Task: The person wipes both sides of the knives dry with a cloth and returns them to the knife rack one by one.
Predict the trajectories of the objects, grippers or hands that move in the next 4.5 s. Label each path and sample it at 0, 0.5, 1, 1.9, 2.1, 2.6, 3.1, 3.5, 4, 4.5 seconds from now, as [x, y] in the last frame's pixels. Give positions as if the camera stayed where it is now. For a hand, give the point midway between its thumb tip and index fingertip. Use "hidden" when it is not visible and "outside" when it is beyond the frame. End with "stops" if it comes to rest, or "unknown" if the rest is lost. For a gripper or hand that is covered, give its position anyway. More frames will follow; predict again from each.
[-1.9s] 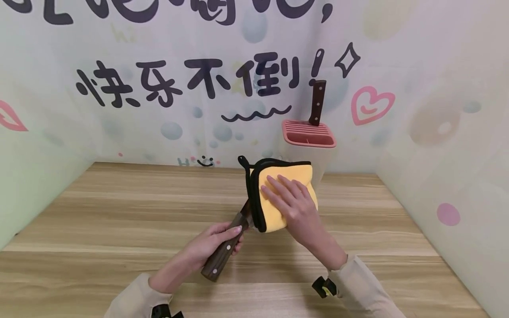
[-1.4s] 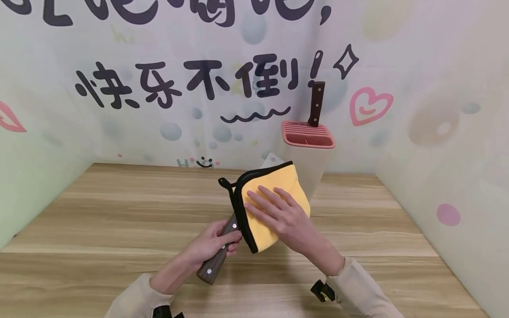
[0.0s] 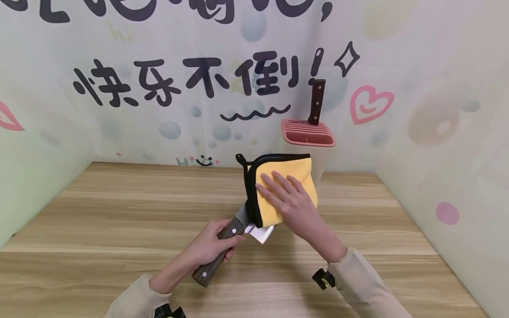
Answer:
yellow cloth with black trim: [281, 190] [295, 180] [301, 178] [287, 191] [279, 196] [271, 203] [272, 201] [277, 197] [292, 188] [298, 185]
right hand: [266, 191] [282, 178] [289, 175] [270, 193] [263, 200] [254, 207] [257, 205] [262, 201] [278, 190] [285, 186]

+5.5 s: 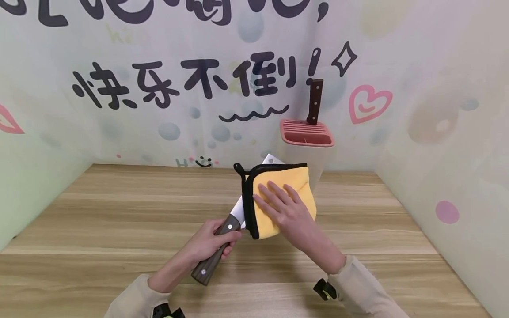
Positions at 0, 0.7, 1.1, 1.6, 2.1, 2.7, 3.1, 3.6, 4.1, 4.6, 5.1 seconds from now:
yellow cloth with black trim: [279, 199] [270, 206] [274, 204] [281, 196] [292, 189] [299, 185] [296, 190] [284, 198] [274, 208] [272, 209] [279, 204]
right hand: [262, 203] [255, 212] [259, 208] [267, 200] [279, 191] [286, 187] [281, 192] [267, 203] [260, 213] [259, 216] [266, 209]

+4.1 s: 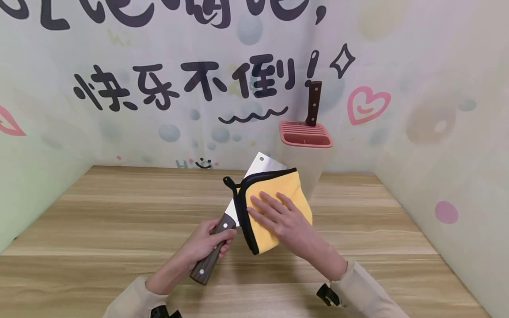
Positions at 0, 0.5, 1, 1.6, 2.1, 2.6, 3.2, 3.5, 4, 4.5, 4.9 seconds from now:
cleaver with dark wooden handle: [232, 213] [229, 213] [231, 208] [231, 210] [232, 212] [234, 215] [237, 218] [237, 217] [233, 220] [228, 226] [230, 224]
yellow cloth with black trim: [274, 208] [271, 210] [278, 205] [287, 196] [296, 189] [301, 188] [297, 192] [288, 196] [271, 207] [265, 211] [267, 206]
left hand: [235, 233] [233, 231] [231, 229] [229, 233] [229, 237] [228, 240] [232, 243] stops
right hand: [259, 214] [259, 216] [265, 209] [275, 199] [283, 191] [288, 190] [281, 195] [272, 200] [256, 212] [250, 217] [253, 213]

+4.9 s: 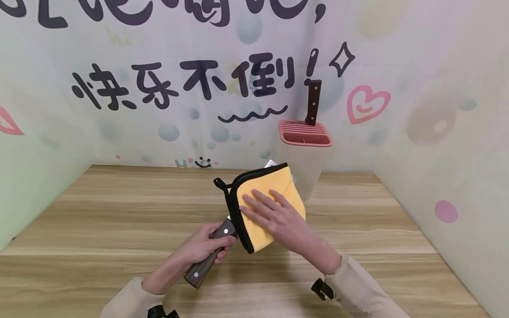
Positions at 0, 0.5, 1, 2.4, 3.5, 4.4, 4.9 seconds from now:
cleaver with dark wooden handle: [230, 223] [235, 218] [237, 218] [235, 216] [236, 215] [226, 218] [229, 215]
yellow cloth with black trim: [266, 205] [274, 198] [285, 189] [296, 183] [284, 194] [265, 209] [268, 204]
right hand: [252, 212] [260, 202] [271, 192] [284, 183] [270, 197] [249, 213] [253, 209]

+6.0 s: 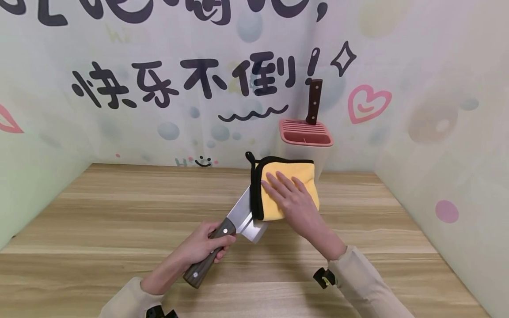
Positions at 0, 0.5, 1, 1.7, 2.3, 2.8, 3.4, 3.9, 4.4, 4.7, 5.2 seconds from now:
cleaver with dark wooden handle: [237, 216] [237, 217] [237, 217] [238, 215] [239, 215] [236, 212] [235, 212] [231, 211] [227, 214] [229, 211] [233, 212]
yellow cloth with black trim: [285, 188] [289, 184] [291, 183] [290, 187] [294, 185] [295, 187] [285, 195] [271, 204] [267, 208] [270, 205] [276, 198]
right hand: [270, 191] [276, 184] [278, 184] [275, 189] [281, 185] [281, 188] [268, 198] [254, 208] [251, 214] [254, 210] [262, 202]

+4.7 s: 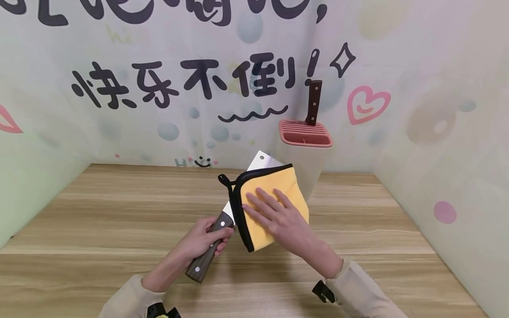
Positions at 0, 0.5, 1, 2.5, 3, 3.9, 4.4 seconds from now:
yellow cloth with black trim: [270, 205] [276, 198] [286, 190] [282, 198] [276, 201] [269, 210] [274, 207]
right hand: [254, 210] [262, 202] [272, 193] [266, 201] [259, 206] [255, 216] [261, 213]

